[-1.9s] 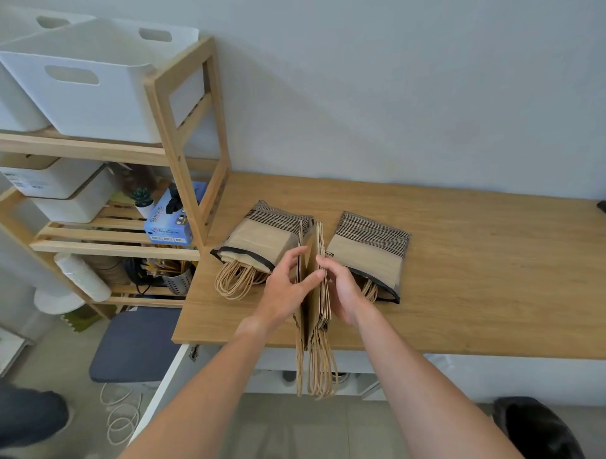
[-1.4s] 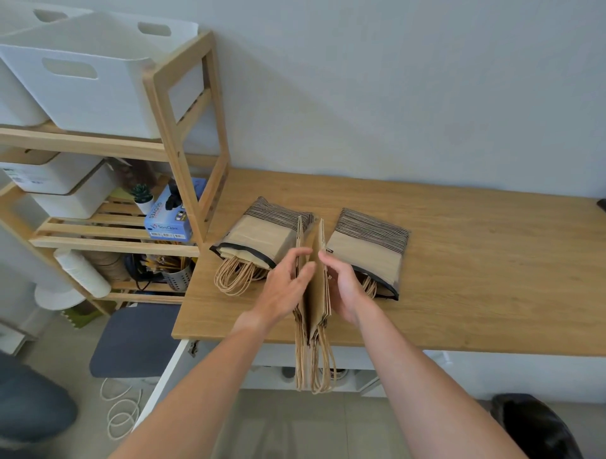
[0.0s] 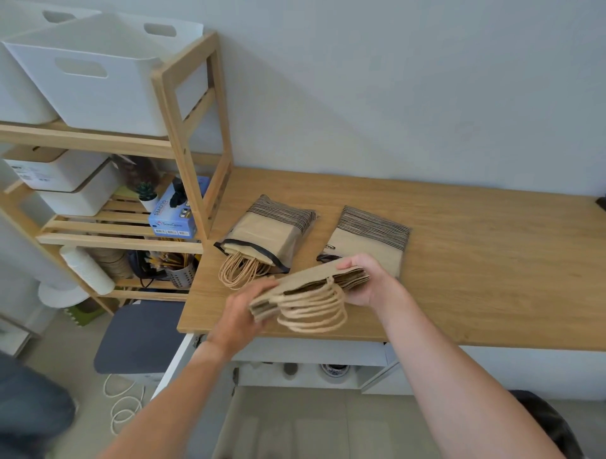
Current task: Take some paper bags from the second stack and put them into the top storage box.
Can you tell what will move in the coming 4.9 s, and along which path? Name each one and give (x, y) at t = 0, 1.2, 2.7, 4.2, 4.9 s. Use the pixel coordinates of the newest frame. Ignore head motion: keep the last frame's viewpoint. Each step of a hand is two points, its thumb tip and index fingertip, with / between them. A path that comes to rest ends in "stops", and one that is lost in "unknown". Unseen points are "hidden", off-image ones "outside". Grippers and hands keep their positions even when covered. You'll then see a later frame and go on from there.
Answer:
stack of brown paper bags: (308, 287) (291, 269) (328, 169) (124, 68) (141, 64)
left hand: (277, 313)/(281, 281) (249, 237)/(249, 236) (276, 152)/(294, 135) (87, 62)/(110, 66) (118, 19)/(107, 6)
right hand: (340, 270)/(328, 275) (342, 246)/(332, 239) (344, 165)/(333, 153) (165, 113)/(156, 85) (157, 26)/(173, 11)

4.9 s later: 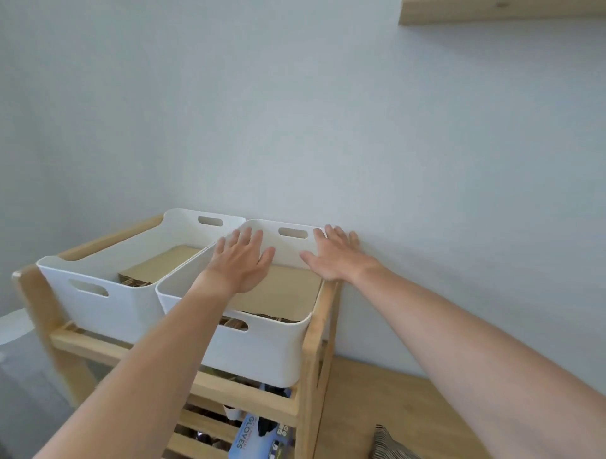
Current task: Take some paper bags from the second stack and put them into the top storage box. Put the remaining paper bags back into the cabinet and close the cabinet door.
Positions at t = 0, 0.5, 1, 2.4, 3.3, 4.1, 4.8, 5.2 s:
striped pouch of paper bags: (390, 447) (390, 447) (390, 447) hidden outside outside stops
left hand: (268, 247)/(258, 230) (423, 286)/(411, 259) (410, 428)/(392, 397) unknown
right hand: (303, 250)/(318, 230) (447, 312)/(464, 288) outside/(481, 453) unknown

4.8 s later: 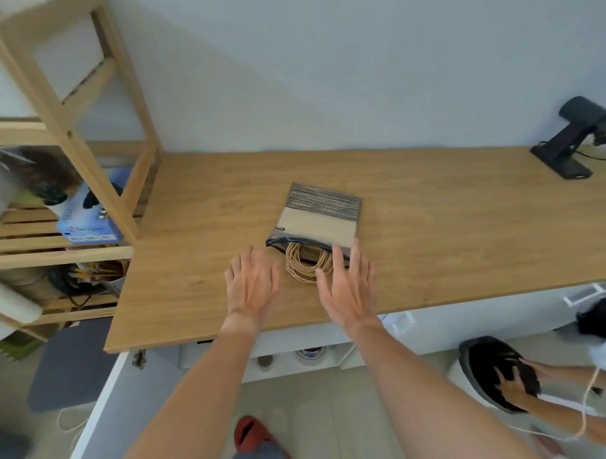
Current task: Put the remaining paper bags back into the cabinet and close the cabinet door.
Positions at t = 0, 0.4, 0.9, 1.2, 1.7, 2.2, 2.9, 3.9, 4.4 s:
striped pouch of paper bags: (317, 222) (319, 225) (312, 253) (316, 308) (341, 442) (312, 370) (296, 295) (300, 317) (300, 317)
left hand: (275, 262)/(261, 253) (283, 213)/(272, 216) (288, 258)/(274, 251) (281, 347)/(279, 340) outside (286, 399)/(285, 384) (290, 308)/(279, 297) outside outside
right hand: (320, 269)/(337, 248) (322, 220)/(349, 212) (311, 262)/(339, 241) (320, 331)/(348, 298) outside/(377, 415) (317, 388)/(335, 356) (301, 302)/(314, 286) outside/(242, 428) outside

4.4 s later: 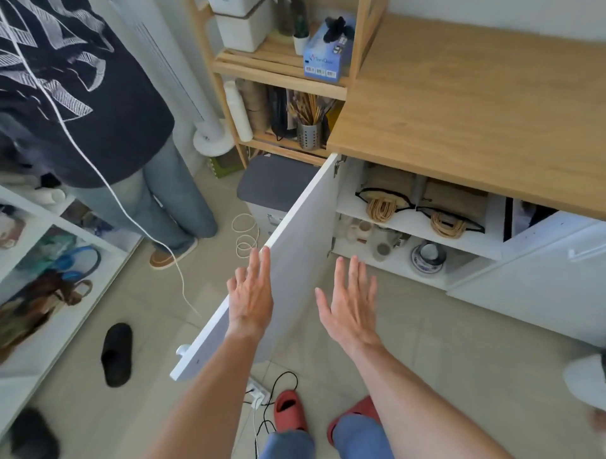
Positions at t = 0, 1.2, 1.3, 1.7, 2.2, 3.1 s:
white cabinet door: (287, 265) (373, 248) (378, 247) (398, 234) (421, 219) (447, 186)
left hand: (251, 295)/(262, 249) (453, 286)/(432, 251) (463, 281)/(443, 245) (457, 261)/(465, 221) (456, 236)/(471, 199) (477, 151)/(466, 134)
right hand: (319, 289)/(342, 259) (488, 345)/(532, 321) (512, 336)/(553, 315) (540, 300)/(586, 272) (536, 261)/(573, 226) (557, 202)/(558, 190)

